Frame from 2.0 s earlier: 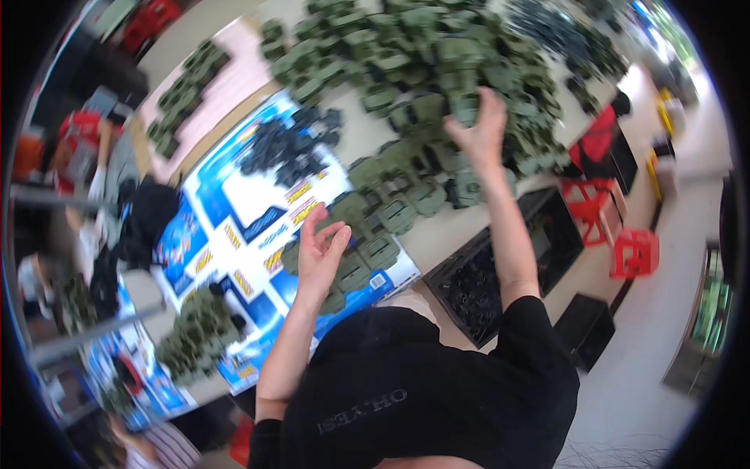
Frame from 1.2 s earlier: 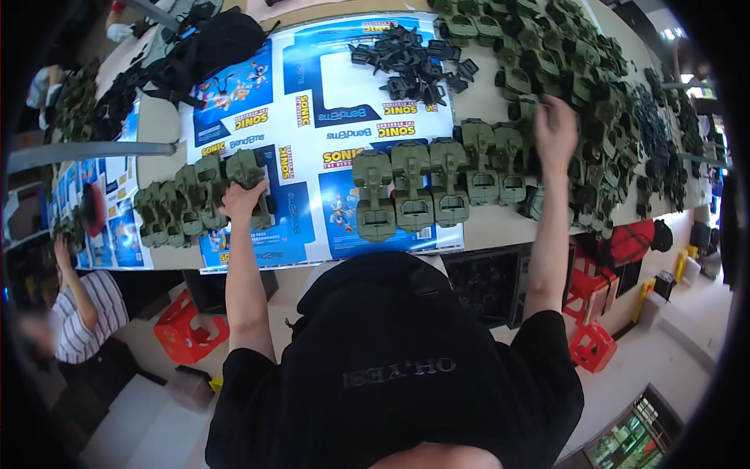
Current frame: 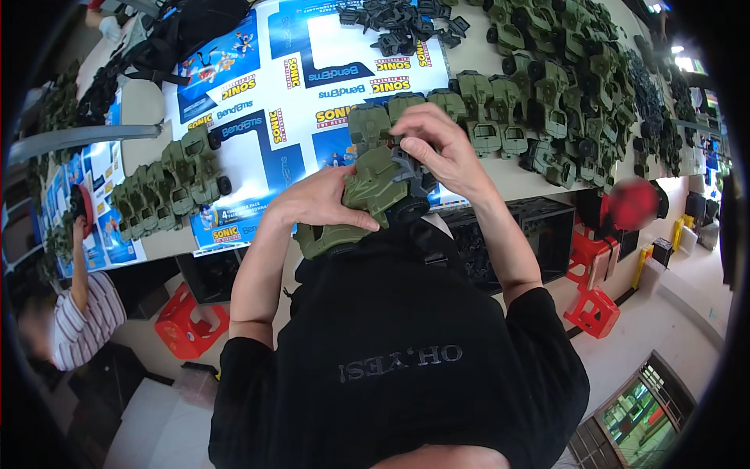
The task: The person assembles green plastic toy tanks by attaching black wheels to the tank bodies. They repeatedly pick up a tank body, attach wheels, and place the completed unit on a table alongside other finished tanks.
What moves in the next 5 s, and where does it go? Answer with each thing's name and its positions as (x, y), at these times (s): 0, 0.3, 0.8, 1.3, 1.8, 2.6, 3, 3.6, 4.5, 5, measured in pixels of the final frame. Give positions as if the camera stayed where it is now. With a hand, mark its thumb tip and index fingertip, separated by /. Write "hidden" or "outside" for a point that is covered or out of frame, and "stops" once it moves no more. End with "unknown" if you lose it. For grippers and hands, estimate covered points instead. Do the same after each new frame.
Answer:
green toy vehicle: (357, 202) (343, 210) (354, 240) (360, 257) (365, 272) (384, 274) (392, 282) (369, 248) (447, 151) (549, 113)
black plastic bumper part: (409, 164) (398, 160) (419, 178) (418, 190) (425, 193) (431, 253) (424, 279) (390, 218) hidden hidden
left hand: (377, 229)/(371, 184) (374, 229)/(364, 170) (392, 237)/(373, 185) (391, 248)/(371, 199) (395, 252)/(376, 215) (380, 293)/(371, 236) (361, 284)/(365, 247) (348, 264)/(354, 218) (387, 148)/(383, 131) (453, 98)/(443, 85)
right hand: (408, 140)/(400, 141) (400, 177)/(388, 143) (423, 133)/(395, 163) (422, 141)/(404, 180) (426, 127)/(416, 175) (421, 187)/(370, 214) (412, 252)/(381, 244) (374, 148)/(343, 173) (490, 78)/(473, 65) (439, 156)/(483, 115)

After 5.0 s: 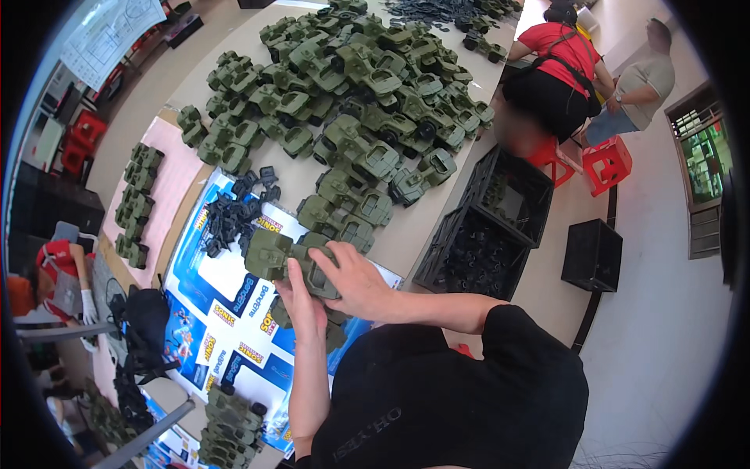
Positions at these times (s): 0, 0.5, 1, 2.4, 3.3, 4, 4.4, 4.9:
green toy vehicle: (293, 260) (311, 20) (339, 23) hidden hidden hidden hidden hidden
green toy vehicle: (238, 410) (238, 410) (238, 410) (288, 374) (293, 373) (302, 399) (305, 408) (308, 404)
black plastic bumper part: hidden hidden hidden (262, 222) (280, 309) (291, 368) (294, 368) (297, 338)
left hand: (291, 262)/(285, 253) (290, 316)/(288, 309) (303, 401)/(301, 401) (307, 383)/(280, 354) (318, 376)/(299, 357) (337, 393)/(295, 358) (331, 406)/(310, 367) (315, 397)/(313, 369)
right hand: (327, 300)/(315, 251) (320, 53)/(338, 18) (344, 26)/(355, 10) (263, 239)/(265, 229) (283, 305)/(275, 294) (321, 378)/(279, 361) (305, 375)/(276, 361) (282, 332)/(282, 337)

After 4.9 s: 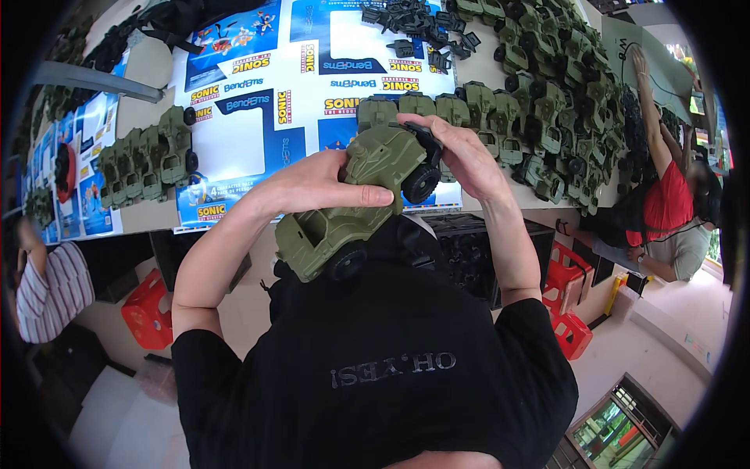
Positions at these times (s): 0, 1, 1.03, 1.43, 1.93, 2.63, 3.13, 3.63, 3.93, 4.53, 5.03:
green toy vehicle: (356, 202) (358, 234) (356, 238) (366, 276) (350, 235) (445, 70) (521, 4) outside outside hidden hidden
black plastic bumper part: (427, 141) (426, 211) (425, 217) (415, 275) (389, 218) hidden hidden hidden hidden hidden hidden
left hand: (392, 203)/(369, 179) (375, 265)/(356, 214) (372, 271)/(354, 215) (350, 293)/(350, 234) (347, 269)/(344, 194) (440, 67)/(409, 61) (377, 125)/(370, 122) (307, 201)/(307, 201) (315, 156)/(296, 135) (361, 25)/(353, 1) outside
right hand: (436, 120)/(401, 123) (414, 131)/(366, 175) (411, 139)/(364, 182) (404, 221)/(368, 227) (376, 156)/(345, 182) (424, 134)/(468, 87) (497, 4)/(522, 5) (461, 8)/(478, 5) (432, 29)/(456, 32) (421, 70)/(444, 31) outside

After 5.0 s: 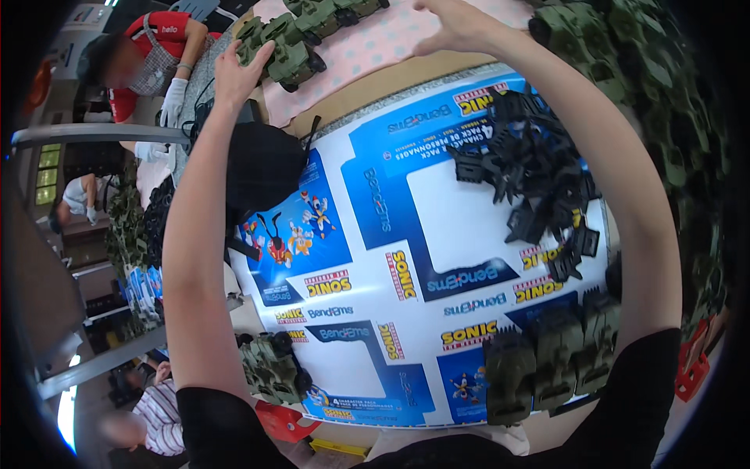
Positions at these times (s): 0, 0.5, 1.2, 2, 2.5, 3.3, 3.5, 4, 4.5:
black cap: (262, 164) (262, 164) (262, 164) (250, 176) (232, 173) (235, 170) (231, 169) (228, 168) (223, 170)
left hand: (269, 57)/(237, 46) (276, 83)/(246, 60) (297, 159)/(270, 120) (273, 205)/(275, 183) (228, 196)/(237, 178) (255, 180)/(240, 174) (265, 165)/(248, 161) (260, 166)/(257, 139) (268, 156)/(247, 125)
right hand: (412, 51)/(409, 7) (323, 38)/outside (345, 35)/(320, 1) (347, 42)/(322, 6) (346, 39)/(321, 4) (339, 45)/(323, 8) (340, 45)/(322, 7) (344, 46)/(312, 3) (341, 50)/(307, 20)

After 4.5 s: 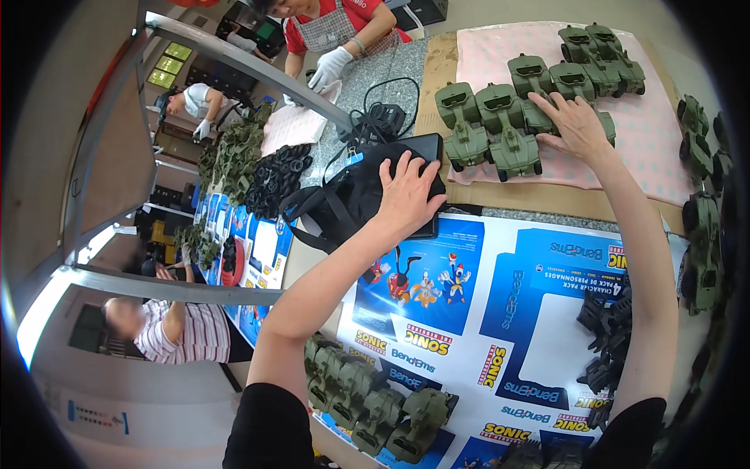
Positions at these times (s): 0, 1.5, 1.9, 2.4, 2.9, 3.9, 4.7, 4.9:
green toy vehicle: (463, 124) (468, 125) (420, 303) (377, 296) stops
green toy vehicle: (507, 130) (516, 136) (467, 325) (422, 312) (411, 318) stops
green toy vehicle: (534, 91) (566, 126) (513, 231) (469, 297) (461, 325) stops
green toy vehicle: (580, 98) (600, 122) (545, 218) (525, 307) (519, 342) stops
green toy vehicle: (587, 60) (587, 60) (587, 60) (587, 60) (587, 60) (548, 216) (418, 421) (394, 432)
green toy vehicle: (616, 59) (616, 59) (616, 59) (616, 59) (616, 59) (615, 210) (540, 416) (489, 438)
left hand: (442, 198)/(437, 159) (511, 202)/(499, 154) (431, 383)/(441, 340) (405, 366)/(404, 333) (379, 363)/(388, 317) (532, 254)/(553, 204) (392, 459)/(409, 455) outside/(391, 464)
right hand: (544, 135)/(530, 90) (567, 151)/(559, 103) (522, 300)/(530, 224) (464, 366)/(458, 327) (543, 238)/(550, 198) (626, 252)/(629, 202) (533, 454)/(544, 429) outside/(484, 460)

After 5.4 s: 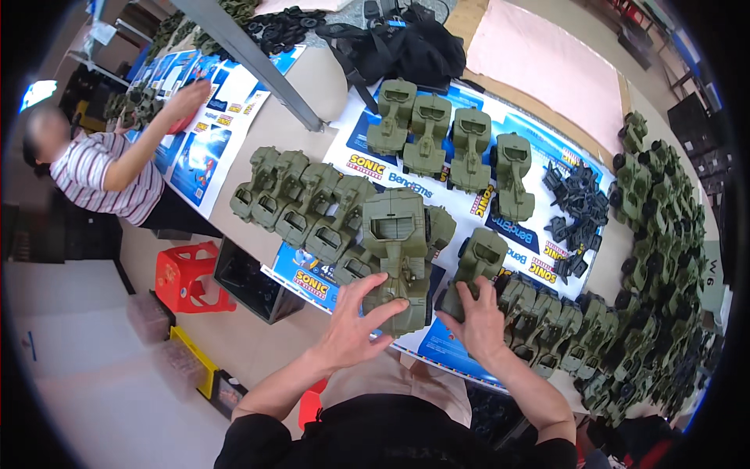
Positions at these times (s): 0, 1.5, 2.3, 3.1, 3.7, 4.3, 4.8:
green toy vehicle: (396, 258) (467, 352) (504, 367) (469, 393) (461, 396) (474, 402) (467, 393)
black plastic bumper part: hidden (580, 271) (580, 271) (580, 271) (590, 259) (527, 340) (519, 350)
left hand: (387, 333)/(403, 303) (447, 384)/(463, 338) (467, 386)/(497, 329) (450, 404)/(456, 324) (449, 400)/(454, 319) (474, 419)/(489, 336) (479, 417)/(489, 332)
right hand: (445, 316)/(463, 283) (522, 304)/(486, 297) (485, 377)/(543, 328) (542, 319)/(548, 283) (590, 255)/(591, 247) (565, 353)/(535, 318) (530, 375)/(529, 332)

